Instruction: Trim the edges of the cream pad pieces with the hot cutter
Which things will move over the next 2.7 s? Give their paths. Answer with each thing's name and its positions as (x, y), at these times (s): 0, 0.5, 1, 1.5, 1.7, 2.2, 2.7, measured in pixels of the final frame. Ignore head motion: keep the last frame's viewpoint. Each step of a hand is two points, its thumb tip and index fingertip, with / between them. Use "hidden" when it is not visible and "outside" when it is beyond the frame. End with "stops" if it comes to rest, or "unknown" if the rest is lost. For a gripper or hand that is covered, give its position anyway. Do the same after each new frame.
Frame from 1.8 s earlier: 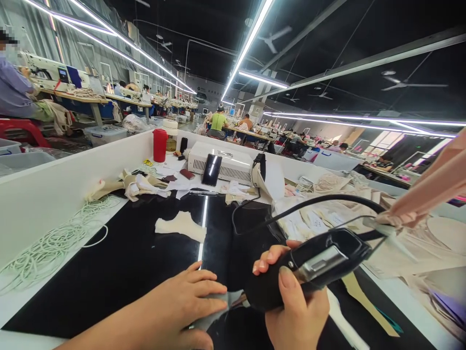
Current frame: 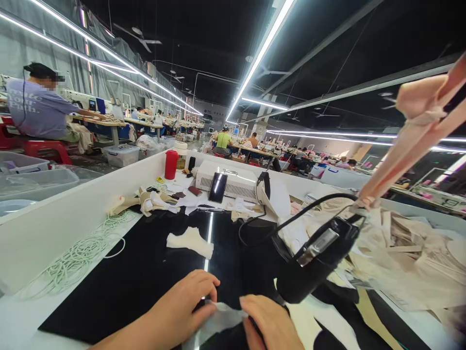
thin cream pad piece: (216, 320) (203, 263) (194, 242) (192, 242) (196, 242) (187, 239) (187, 239)
left hand: (211, 311)/(213, 312) (202, 265)/(206, 250) (196, 233)/(200, 223) (191, 230)/(195, 222) (195, 240)/(199, 229) (256, 338)/outside outside/(292, 347)
right hand: (237, 319)/(236, 306) (217, 265)/(214, 270) (203, 238)/(202, 245) (196, 271)/(192, 269) unknown

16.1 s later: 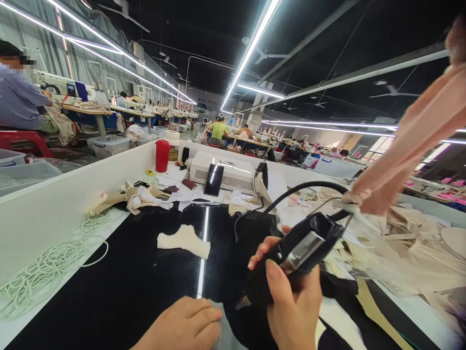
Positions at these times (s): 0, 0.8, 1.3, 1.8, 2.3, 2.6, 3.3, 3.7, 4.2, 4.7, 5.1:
black handheld hot cutter: (293, 259) (276, 256) (273, 257) (271, 256) (263, 255) (304, 270) (337, 304) (345, 316) (341, 304) (273, 281) (252, 269)
thin cream pad piece: (224, 332) (226, 334) (226, 333) (226, 333) (226, 334) (225, 338) (225, 333) (225, 334) (225, 339) (201, 323) (196, 333)
left hand: (222, 342)/(219, 333) (218, 339)/(217, 335) (220, 338)/(218, 332) (220, 341)/(218, 333) (219, 345)/(219, 335) outside/(226, 338) outside/(228, 342) outside/(227, 340) outside/(231, 332) (172, 327)/(186, 314) (169, 336)/(176, 334)
right hand: (267, 255)/(284, 235) (254, 251)/(268, 232) (253, 251)/(265, 234) (253, 249)/(265, 233) (246, 248)/(259, 231) (283, 265)/(293, 244) (313, 296)/(317, 268) (327, 308)/(328, 275) (315, 303)/(313, 275) (249, 281)/(259, 256) (227, 272)/(241, 250)

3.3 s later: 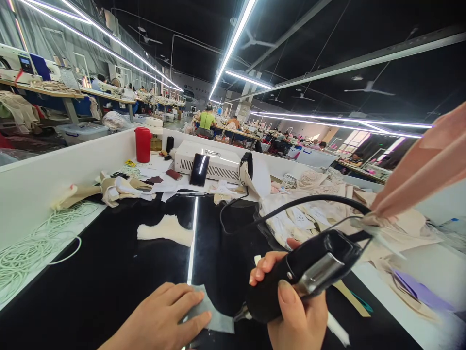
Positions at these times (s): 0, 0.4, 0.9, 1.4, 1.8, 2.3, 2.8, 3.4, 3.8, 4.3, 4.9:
black handheld hot cutter: (302, 275) (307, 284) (305, 274) (246, 260) (228, 252) (216, 257) (215, 261) (207, 258) (207, 267) (201, 270) (247, 247)
thin cream pad piece: (208, 311) (207, 312) (206, 317) (184, 306) (179, 315) (177, 316) (169, 322) (164, 324) (159, 328) (157, 331) (181, 321)
left hand: outside/(210, 319) outside/(209, 317) (204, 336)/(212, 310) (155, 313)/(169, 300) (153, 321)/(159, 319) (152, 325)/(155, 324) (140, 337)/(156, 333) (146, 336)/(154, 333) (128, 331)/(136, 340) (135, 331)/(155, 326) (164, 331)/(189, 293)
right hand: (283, 271)/(289, 246) (293, 279)/(297, 251) (282, 276)/(284, 252) (223, 263)/(236, 239) (203, 256)/(219, 235) (191, 261)/(210, 236) (190, 269)/(206, 242) (183, 259)/(198, 240) (184, 273)/(200, 245) (179, 274)/(194, 248) (226, 244)/(238, 231)

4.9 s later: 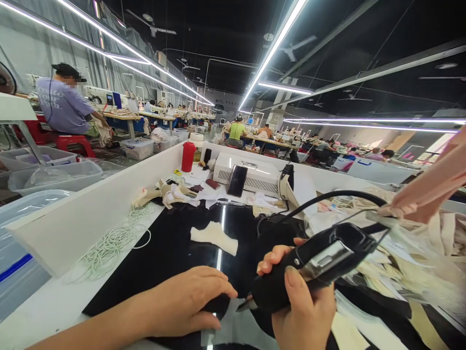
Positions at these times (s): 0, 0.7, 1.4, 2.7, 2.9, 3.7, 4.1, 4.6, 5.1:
black handheld hot cutter: (312, 266) (298, 264) (293, 274) (333, 275) (324, 272) (318, 274) (326, 285) (335, 303) (339, 305)
thin cream pad piece: (230, 328) (232, 323) (227, 328) (233, 297) (236, 303) (235, 312) (233, 317) (236, 317) (238, 317)
left hand: (214, 332)/(237, 301) outside/(237, 305) outside/(241, 303) (213, 269)/(221, 279) (221, 288)/(230, 299) outside/(256, 309) outside/(255, 308) outside/(254, 310) outside/(254, 306)
right hand: (287, 258)/(296, 247) (274, 261)/(282, 247) (269, 270)/(276, 253) (304, 265)/(314, 253) (296, 266)/(306, 252) (289, 267)/(302, 254) (302, 281)/(306, 260) (313, 300)/(311, 271) (313, 299)/(312, 273)

